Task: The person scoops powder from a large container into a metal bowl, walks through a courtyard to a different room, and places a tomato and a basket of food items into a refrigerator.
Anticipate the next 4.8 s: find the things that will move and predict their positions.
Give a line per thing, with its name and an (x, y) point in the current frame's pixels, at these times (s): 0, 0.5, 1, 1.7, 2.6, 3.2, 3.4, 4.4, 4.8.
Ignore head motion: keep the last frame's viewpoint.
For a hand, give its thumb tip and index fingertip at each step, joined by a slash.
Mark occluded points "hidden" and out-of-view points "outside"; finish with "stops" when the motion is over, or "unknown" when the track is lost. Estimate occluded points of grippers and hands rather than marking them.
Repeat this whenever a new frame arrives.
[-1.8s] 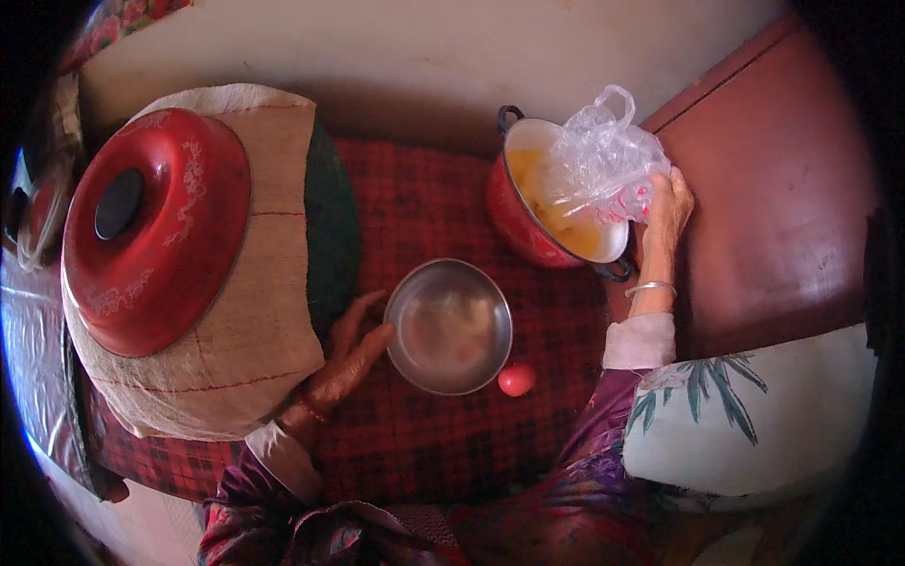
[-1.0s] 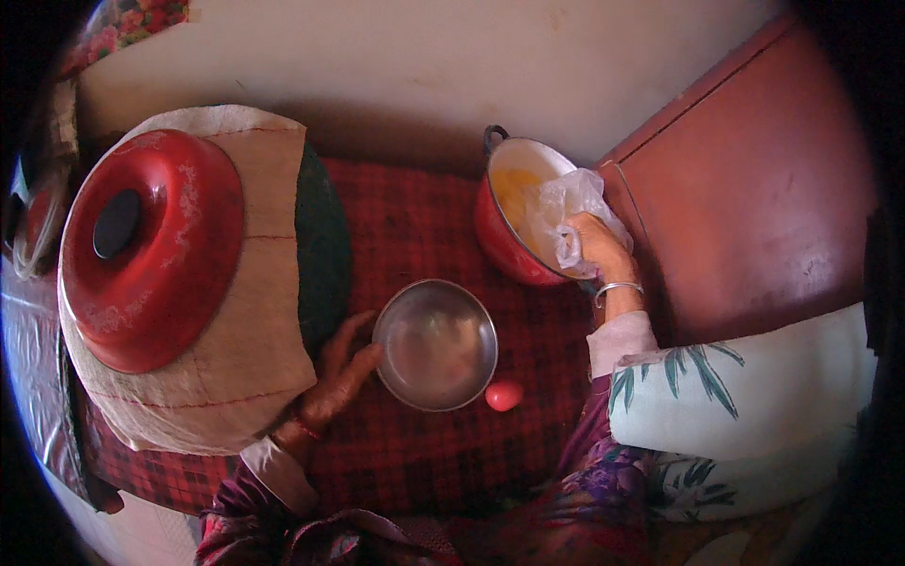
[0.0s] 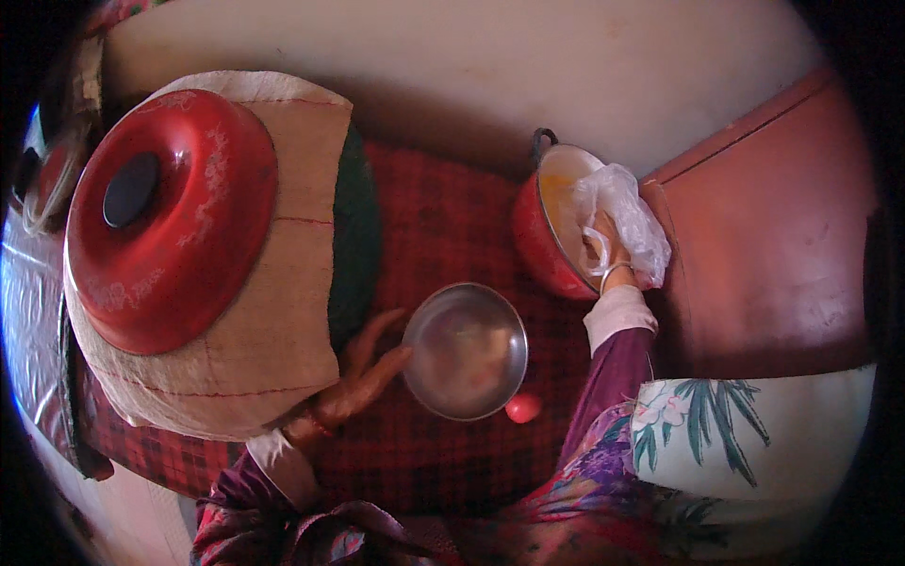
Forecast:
clear plastic bag: (618, 224) (617, 235) (611, 235) (611, 232) (601, 241) (601, 241) (604, 230) (616, 230) (596, 221)
right hand: (585, 237)/(587, 221) (590, 234)/(593, 226) (594, 225)/(597, 225) (625, 208)/(618, 214) (476, 301)/(481, 309) (594, 264)/(585, 271) (621, 204)/(617, 212) (621, 200)/(612, 200) (651, 177)/(642, 196)

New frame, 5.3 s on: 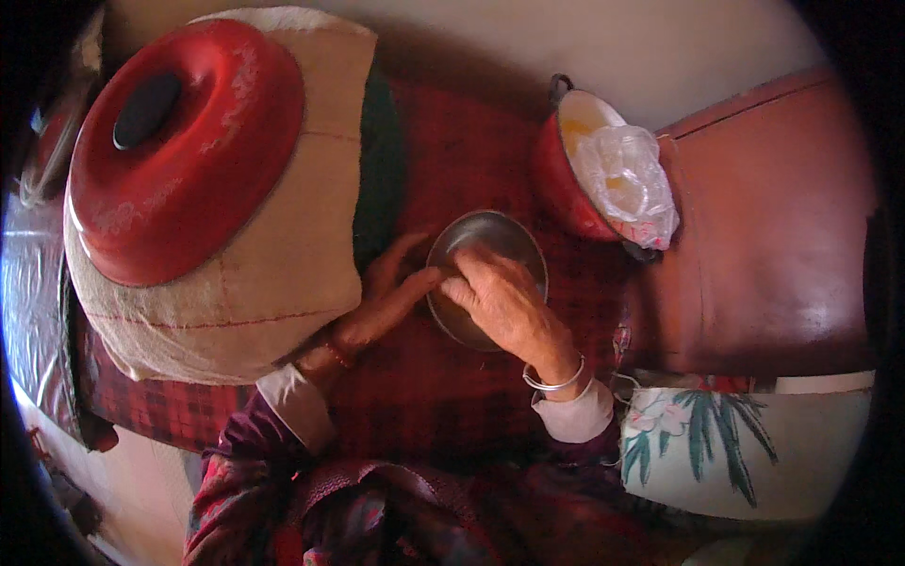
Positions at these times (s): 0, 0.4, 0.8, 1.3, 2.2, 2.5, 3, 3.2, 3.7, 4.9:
clear plastic bag: (626, 181) (626, 181) (629, 161) (620, 170) (598, 159) (594, 112) (594, 112) (594, 112) hidden hidden
red pot lid with black knob: (178, 143) (178, 143) (178, 143) (178, 143) (178, 143) (178, 143) (177, 127) (243, 41) (614, 157) (615, 150)
left hand: (439, 270)/(433, 235) (435, 270)/(421, 232) (437, 275)/(423, 238) (435, 273)/(426, 240) (442, 273)/(426, 235) (460, 261)/(447, 225) (469, 256)/(453, 217) (467, 252)/(449, 215) (453, 255)/(436, 220) (448, 272)/(438, 211)
right hand: (450, 280)/(457, 267) (534, 249)/(529, 221) (596, 192)/(607, 164) (617, 173)/(616, 168) (593, 178)/(591, 179) (350, 49)/(360, 17) (137, 108)/(175, 68) outside (633, 133)/(644, 136) (651, 181)/(653, 166)

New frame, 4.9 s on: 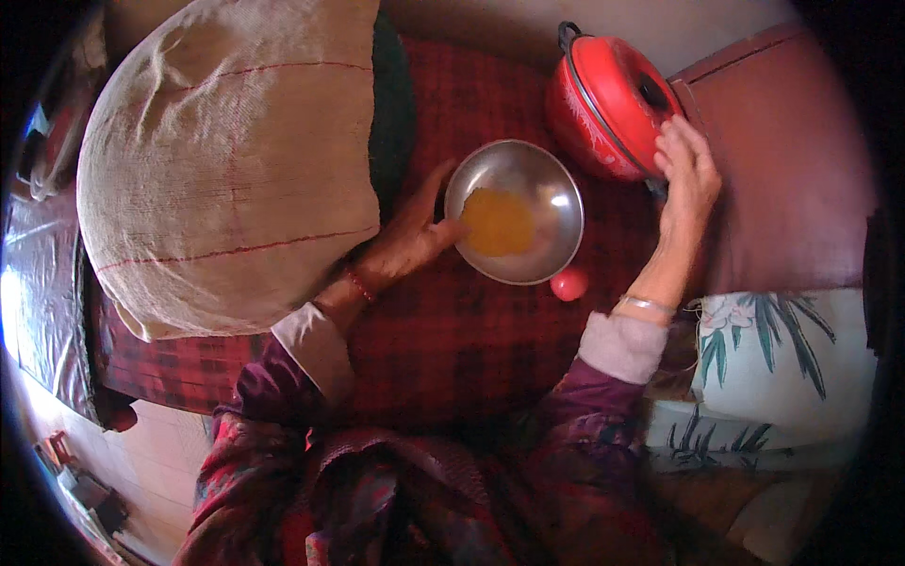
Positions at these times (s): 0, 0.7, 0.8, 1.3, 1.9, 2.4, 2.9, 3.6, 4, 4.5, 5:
round steel bowl: (513, 212) (484, 261) (455, 292) (238, 413) (102, 452) (80, 472) hidden hidden hidden hidden hidden
red tomato: (568, 284) (568, 302) (568, 304) (567, 313) (325, 451) (48, 320) (50, 318) (43, 313) (48, 306) (51, 294) (30, 239)
left hand: (466, 224)/(454, 163) (407, 290)/(418, 200) (376, 321)/(391, 218) (229, 418)/(208, 322) (130, 471)/(101, 423) (104, 487)/(83, 455) (66, 456)/(54, 432) unknown
right hand: (674, 132)/(676, 119) (546, 279)/(562, 266) (554, 281)/(570, 269) (565, 277)/(586, 260) (451, 279)/(482, 228) (71, 291)/(63, 273) (77, 290)/(71, 263) (72, 298)/(79, 267) (81, 295)/(76, 276) (77, 281)/(76, 265) (49, 234)/(42, 211)

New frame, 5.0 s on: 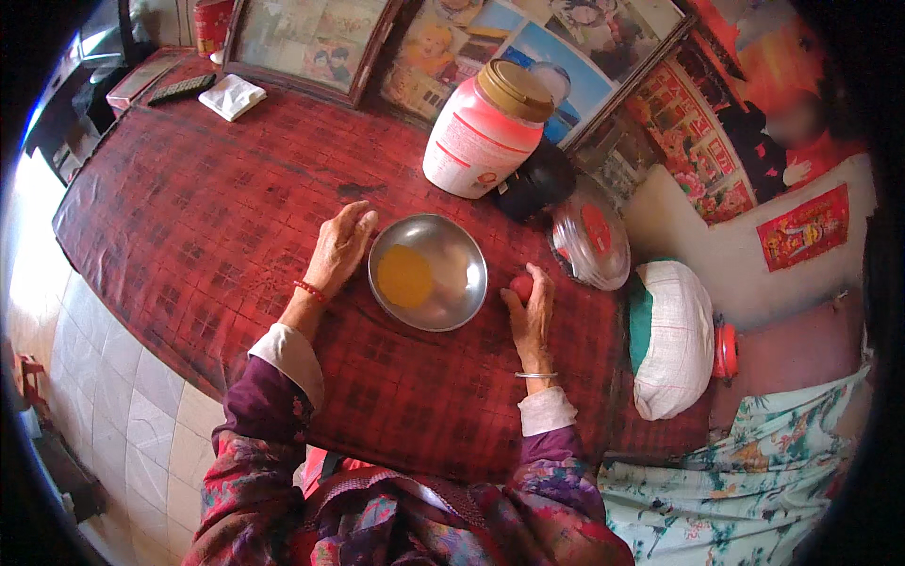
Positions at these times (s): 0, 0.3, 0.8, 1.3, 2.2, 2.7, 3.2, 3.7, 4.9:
large pink and white plastic jar: (482, 139) (482, 139) (483, 138) (481, 139) (392, 147) (352, 154) (359, 165) (373, 164) (381, 164)
gold jar lid: (516, 89) (516, 89) (520, 89) (512, 88) (404, 85) (335, 111) (344, 102) (348, 102) (386, 104)
left hand: (371, 214)/(369, 206) (369, 215)/(367, 207) (370, 214)/(371, 211) (366, 209)/(372, 209) (383, 217)/(317, 161) (360, 204)/(287, 122) (349, 211)/(311, 138) (362, 212)/(313, 135) (387, 185)/(328, 113)
right hand: (508, 291)/(530, 267) (507, 303)/(542, 273) (514, 99)/(546, 73) (493, 84)/(509, 55) (378, 92)/(401, 40) (334, 135)/(327, 59) (412, 122)/(337, 98) (339, 128)/(366, 44) (422, 67)/(393, 60)

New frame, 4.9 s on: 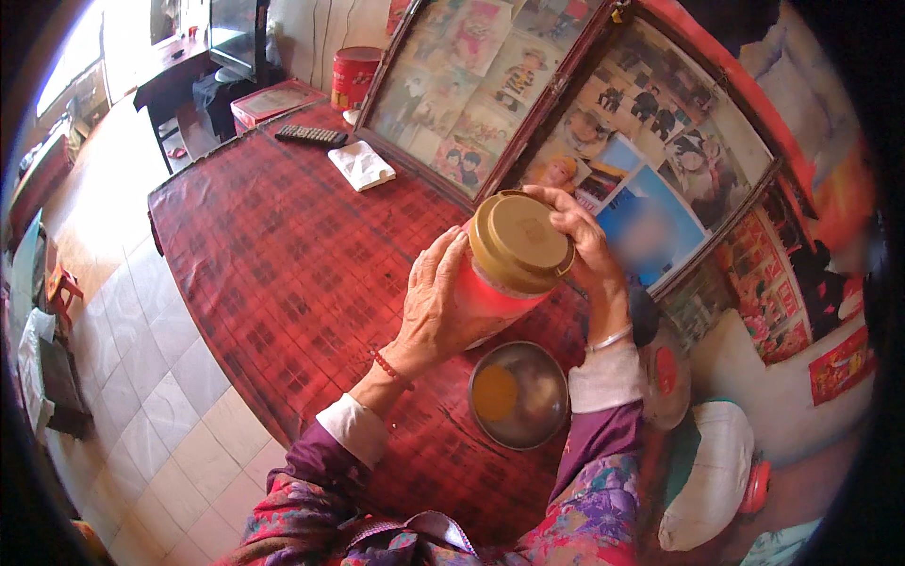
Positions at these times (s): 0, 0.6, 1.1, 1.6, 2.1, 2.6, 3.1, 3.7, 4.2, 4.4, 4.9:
large pink and white plastic jar: (495, 283) (493, 275) (490, 269) (487, 270) (492, 255) (489, 255) (486, 255) (502, 261) (523, 267) (517, 271) (500, 261)
gold jar lid: (522, 241) (520, 232) (522, 226) (505, 229) (637, 359) (644, 431) (605, 484) stops
left hand: (501, 309)/(467, 233) (502, 313)/(448, 243) (494, 309)/(449, 242) (492, 315)/(448, 249) (487, 312)/(428, 243) unknown
right hand: (557, 211)/(528, 191) (567, 223)/(564, 211) (530, 191)/(526, 174) (495, 252)/(483, 172) (636, 370)/(642, 300) (633, 447)/(657, 398) (620, 461)/(643, 430) (510, 247)/(510, 230) (535, 238)/(532, 241) (541, 229)/(531, 238) (522, 240)/(534, 228)

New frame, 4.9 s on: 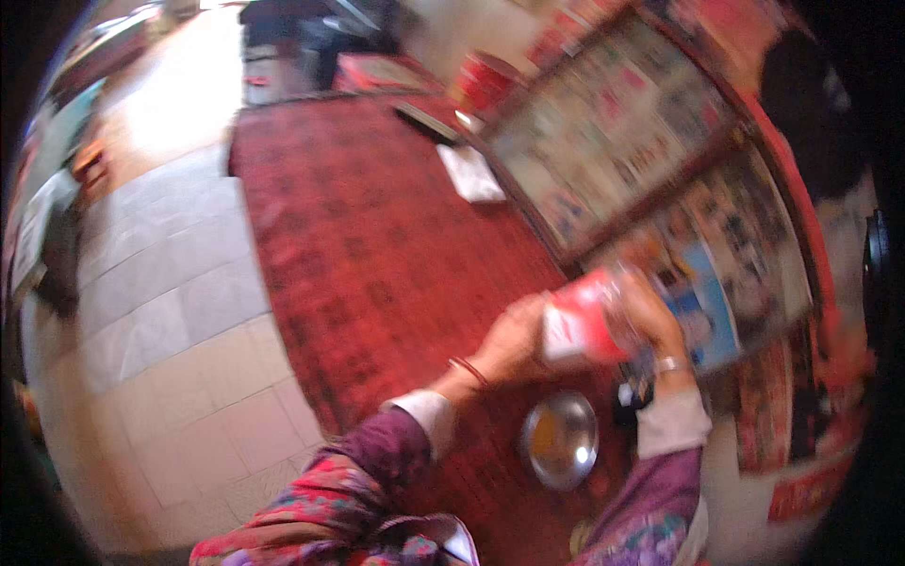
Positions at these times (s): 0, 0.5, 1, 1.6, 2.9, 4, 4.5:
large pink and white plastic jar: (587, 320) (592, 323) (589, 318) (582, 322) (569, 299) (591, 323) (588, 322)
gold jar lid: (583, 539) (583, 539) (583, 539) (583, 539) (586, 526) (654, 311) (630, 302)
left hand: (565, 362)/(563, 308) (548, 370)/(546, 292) (550, 367)/(544, 287) (547, 366)/(545, 285) (535, 353)/(534, 278) (553, 372)/(549, 291) (556, 368)/(546, 290)
right hand: (606, 306)/(618, 299) (632, 303)/(634, 302) (606, 427)/(610, 417) (591, 430)/(589, 430) (571, 532)/(608, 508) (639, 335)/(671, 270) (612, 288)/(646, 251)

